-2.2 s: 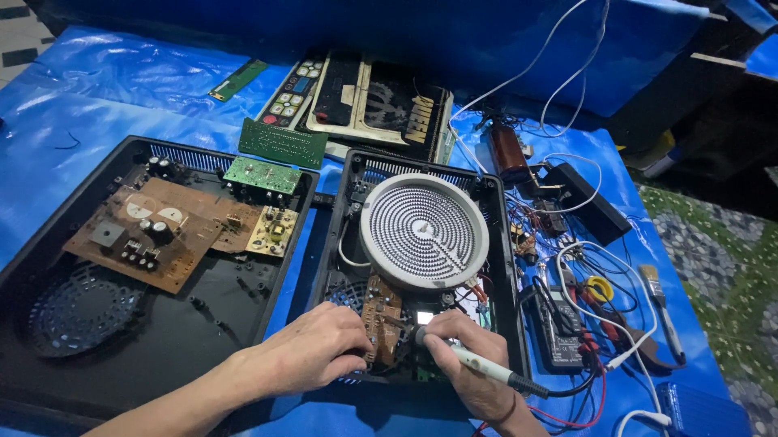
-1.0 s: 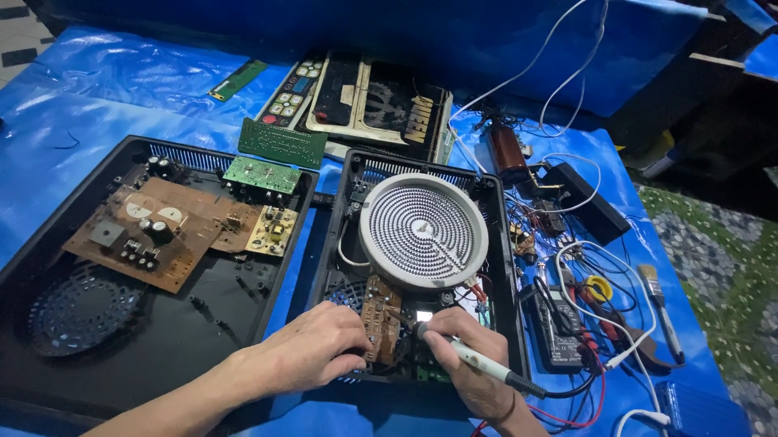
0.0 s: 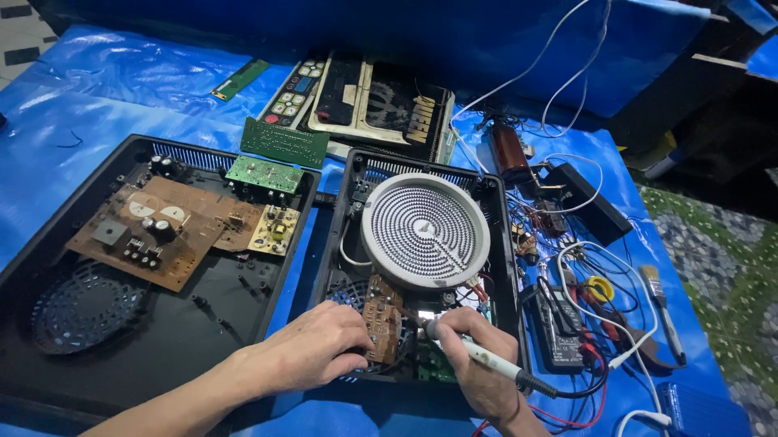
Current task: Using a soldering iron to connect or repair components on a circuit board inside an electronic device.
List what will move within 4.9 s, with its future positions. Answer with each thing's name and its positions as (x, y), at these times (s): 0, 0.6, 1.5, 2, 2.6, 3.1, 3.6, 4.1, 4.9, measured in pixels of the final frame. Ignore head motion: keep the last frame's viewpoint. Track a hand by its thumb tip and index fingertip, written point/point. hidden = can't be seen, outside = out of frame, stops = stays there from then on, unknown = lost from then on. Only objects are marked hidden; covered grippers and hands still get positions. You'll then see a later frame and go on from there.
white-handled soldering iron: (474, 352) (464, 356) (457, 363) (449, 367) (445, 367) (439, 368) (443, 368) (438, 368) (432, 375)
right hand: (438, 325)/(435, 332) (421, 336)/(424, 327) (418, 343)/(419, 335) (413, 350)/(416, 338) (408, 351)/(412, 335) (405, 354)/(412, 339) (410, 352)/(413, 339) (406, 355)/(413, 342) (398, 359)/(408, 346)

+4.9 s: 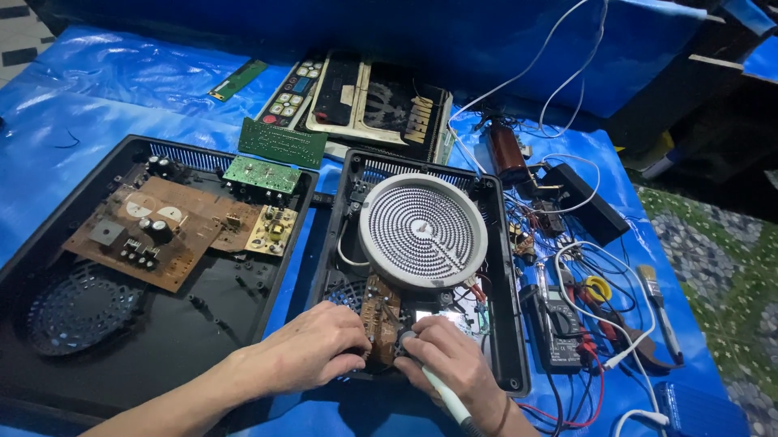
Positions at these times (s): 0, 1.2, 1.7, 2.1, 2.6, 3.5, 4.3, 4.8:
white-handled soldering iron: (430, 375) (431, 375) (436, 369) (436, 369) (438, 369) (446, 370) stops
right hand: (395, 358)/(405, 345) (395, 359)/(407, 346) (402, 356)/(408, 341) (401, 355)/(409, 342) (403, 351)/(410, 343) (411, 353)/(412, 345) stops

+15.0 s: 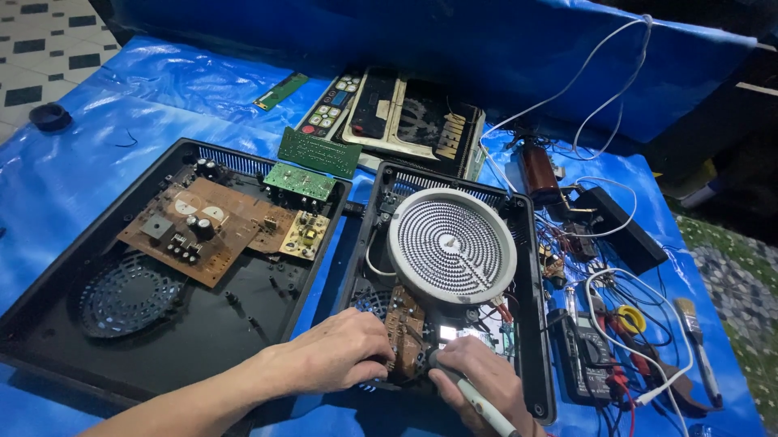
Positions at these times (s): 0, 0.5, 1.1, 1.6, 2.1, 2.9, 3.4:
left hand: (387, 377)/(389, 366) (387, 377)/(390, 366) (387, 378)/(389, 365) (381, 365)/(390, 330) stops
right hand: (431, 372)/(432, 365) (432, 373)/(431, 363) (435, 370)/(436, 358) (430, 366)/(435, 350) stops

